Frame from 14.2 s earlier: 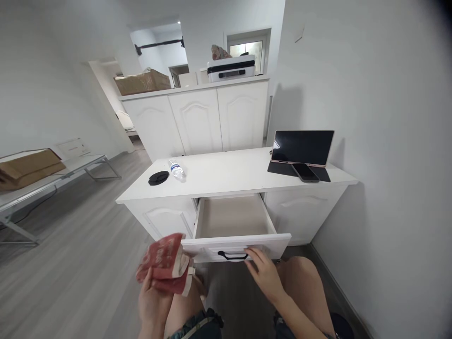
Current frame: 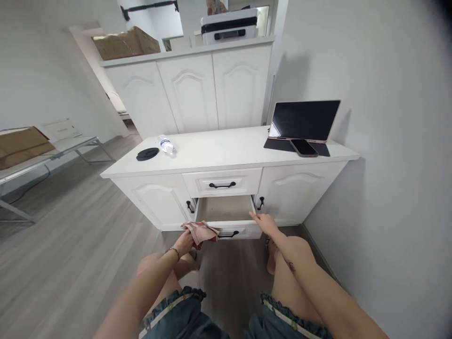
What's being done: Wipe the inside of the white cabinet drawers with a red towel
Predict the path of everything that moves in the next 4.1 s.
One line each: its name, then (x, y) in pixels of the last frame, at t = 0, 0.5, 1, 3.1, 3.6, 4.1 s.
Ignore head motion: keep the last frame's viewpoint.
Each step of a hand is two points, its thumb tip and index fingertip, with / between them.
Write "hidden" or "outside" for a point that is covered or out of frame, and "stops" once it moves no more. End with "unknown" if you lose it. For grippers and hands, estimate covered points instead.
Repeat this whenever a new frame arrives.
red and pink towel: (201, 233) (232, 226) (201, 227) (206, 238) hidden hidden
white drawer with black handle: (227, 231) (226, 232) (225, 231) (223, 205) stops
left hand: (198, 237)/(205, 234) (231, 241)/(240, 228) (200, 240)/(205, 224) (207, 233)/(208, 232) unknown
right hand: (250, 212)/(254, 223) (250, 213)/(254, 223) (250, 214)/(254, 224) (227, 209)/(226, 209) (224, 201)/(221, 199) (223, 186)/(222, 185)

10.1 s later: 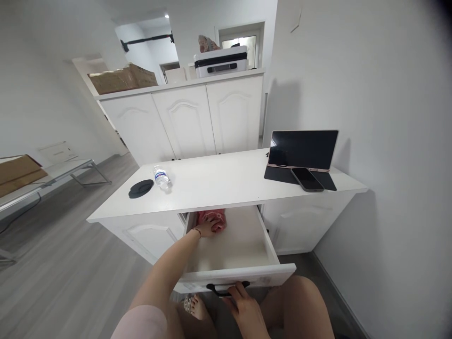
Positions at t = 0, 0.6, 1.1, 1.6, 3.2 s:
red and pink towel: (213, 220) (207, 237) (220, 255) (248, 249) (176, 257)
white drawer with black handle: (229, 281) (228, 281) (228, 280) (229, 280) (224, 261)
left hand: (217, 233)/(222, 223) (195, 259)/(215, 239) (217, 281)/(229, 268) (243, 264)/(258, 263) (196, 261)/(177, 249)
right hand: (228, 298)/(227, 295) (228, 296)/(227, 295) (229, 295)/(226, 295) (229, 295)/(227, 294) (268, 248)/(265, 240)

